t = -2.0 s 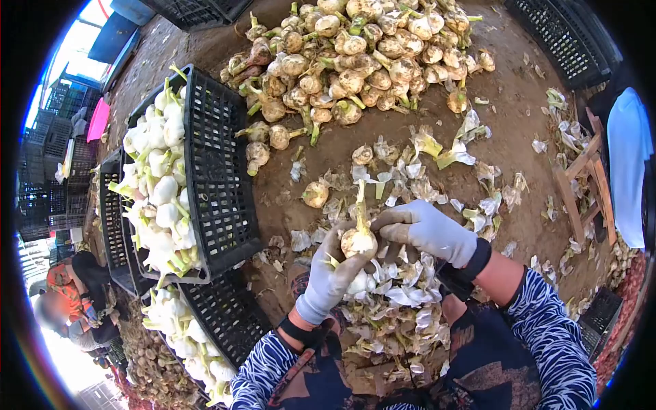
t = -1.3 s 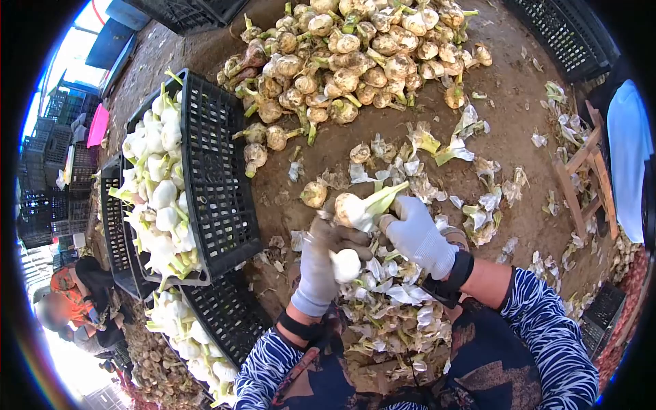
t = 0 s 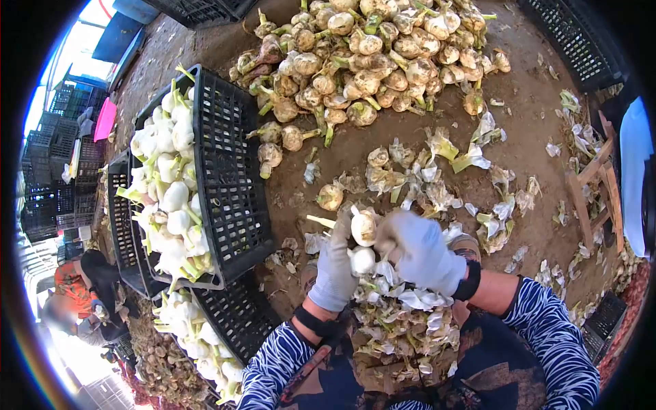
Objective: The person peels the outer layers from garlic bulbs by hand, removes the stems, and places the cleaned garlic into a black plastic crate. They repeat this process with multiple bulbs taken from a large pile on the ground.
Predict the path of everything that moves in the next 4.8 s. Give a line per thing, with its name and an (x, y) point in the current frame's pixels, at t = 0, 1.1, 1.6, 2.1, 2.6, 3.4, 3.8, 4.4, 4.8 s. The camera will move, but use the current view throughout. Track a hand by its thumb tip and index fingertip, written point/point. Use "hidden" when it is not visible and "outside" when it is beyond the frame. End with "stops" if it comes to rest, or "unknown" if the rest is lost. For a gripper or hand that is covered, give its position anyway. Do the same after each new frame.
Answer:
garlic bulb with long stem: (365, 227) (345, 249) (325, 234) (321, 230) (340, 226) hidden hidden hidden hidden
peeled white garlic bulb: (362, 260) (339, 277) (330, 265) (330, 261) (344, 260) hidden hidden hidden hidden
small garlic bulb: (378, 158) (378, 158) (378, 158) (378, 158) (378, 158) (378, 158) (385, 180) (398, 227) (383, 238)
left hand: (341, 218)/(365, 216) (331, 230)/(357, 234) (308, 227)/(336, 219) (307, 226)/(331, 219) (315, 224)/(338, 218) (164, 131)/(132, 111) (384, 175)/(389, 157) (421, 246)/(405, 209) (404, 261)/(386, 222)
right hand: (385, 240)/(388, 232) (377, 240)/(366, 228) (372, 317)/(359, 292) (366, 337)/(361, 333) (358, 274)/(357, 263) (409, 279)/(405, 268) (412, 277)/(417, 250) (418, 213)/(411, 210) (414, 235)/(405, 239)

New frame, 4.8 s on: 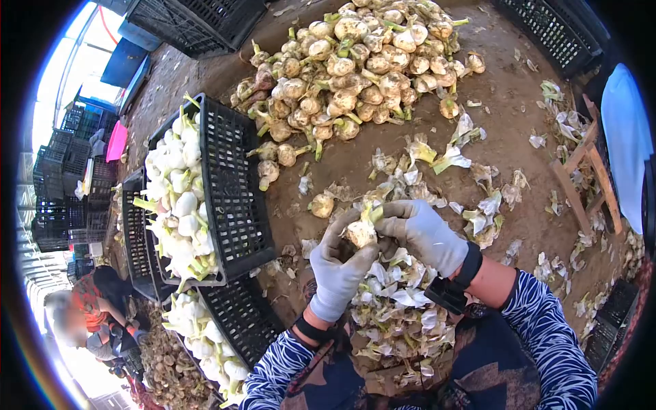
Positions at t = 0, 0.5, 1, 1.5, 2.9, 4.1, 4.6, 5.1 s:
small garlic bulb: (361, 233) (340, 239) (329, 230) (326, 228) (356, 238) (349, 230) (335, 255) (337, 233)
left hand: (372, 245)/(356, 214) (328, 234)/(329, 213) (307, 227)/(321, 220) (301, 220)/(319, 213) (339, 230)/(346, 219) (333, 223)/(352, 220) (317, 233)/(329, 218) (311, 210)/(321, 192)
right hand: (378, 222)/(373, 227) (353, 228)/(354, 230) (337, 260)/(336, 245) (340, 233)/(341, 204) (379, 227)/(365, 205) (354, 238)/(357, 226) (400, 218)/(396, 202) (343, 214)/(351, 234)

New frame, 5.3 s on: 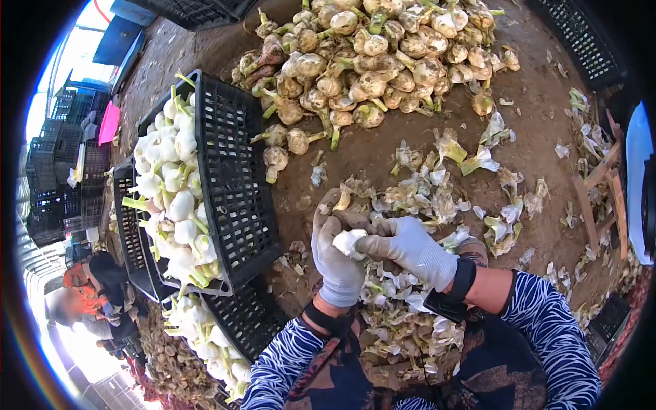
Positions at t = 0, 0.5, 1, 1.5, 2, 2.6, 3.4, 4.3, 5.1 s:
small garlic bulb: (350, 243) (340, 253) (340, 252) (360, 243) hidden hidden hidden (356, 284) (363, 288)
round garlic bulb with green stem: (341, 198) (341, 198) (341, 198) (341, 198) (341, 198) (391, 237) (376, 240) (373, 243) (365, 232)
left hand: (332, 219)/(339, 196) (317, 233)/(327, 208) (314, 228)/(321, 201) (336, 217)/(338, 192) (345, 214)/(329, 192) (410, 252)/(388, 210) (378, 254)/(371, 222) (339, 250)/(371, 231) (358, 254)/(350, 214)
right hand: (358, 240)/(367, 251) (387, 245)/(383, 233) (390, 225)/(393, 221) (382, 233)/(385, 227) (412, 225)/(415, 207) (398, 229)/(401, 215) (397, 232)/(394, 239) (398, 225)/(393, 223) (393, 242)/(396, 230)

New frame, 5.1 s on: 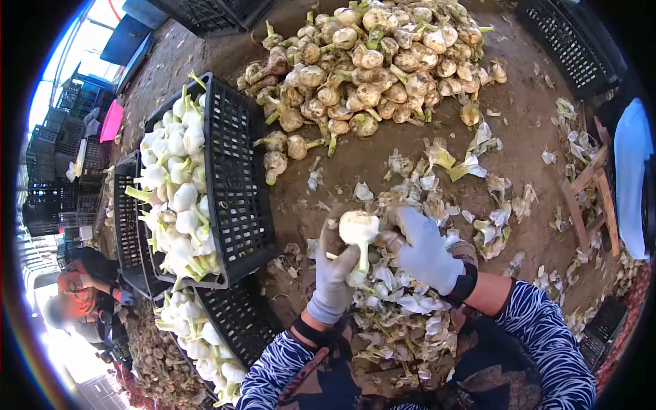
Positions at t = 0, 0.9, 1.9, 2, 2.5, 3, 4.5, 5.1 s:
small garlic bulb: (357, 277) hidden (337, 267) (338, 272) outside hidden hidden hidden
round garlic bulb with green stem: (359, 228) (376, 240) (333, 235) (336, 239) outside hidden hidden hidden
left hand: (352, 242)/(345, 209) (386, 249)/(367, 216) (326, 231)/(344, 226) (317, 231)/(345, 232) outside unknown
right hand: (385, 235)/(388, 224) (408, 204)/(408, 197) (366, 240)/(350, 203) (362, 247)/(348, 212) unknown

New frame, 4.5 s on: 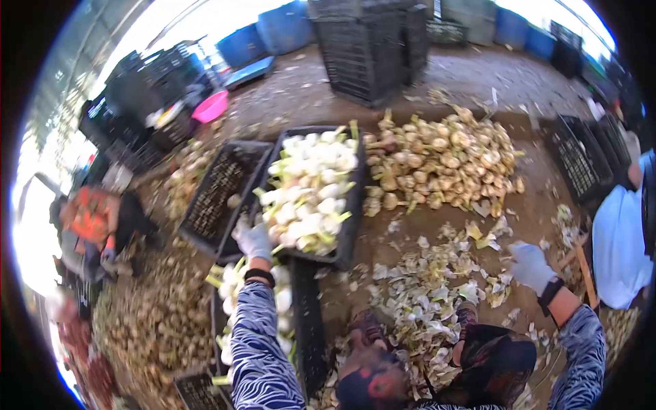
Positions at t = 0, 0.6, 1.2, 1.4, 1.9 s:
left hand: (257, 218)/(245, 219) (273, 226)/(254, 224) (270, 232)/(261, 232) (268, 234)/(259, 235) (277, 233)/(265, 233)
right hand: (504, 265)/(509, 258) (457, 303)/(475, 285) (457, 297)/(475, 282) (458, 301)/(475, 283) (465, 254)/(474, 240)

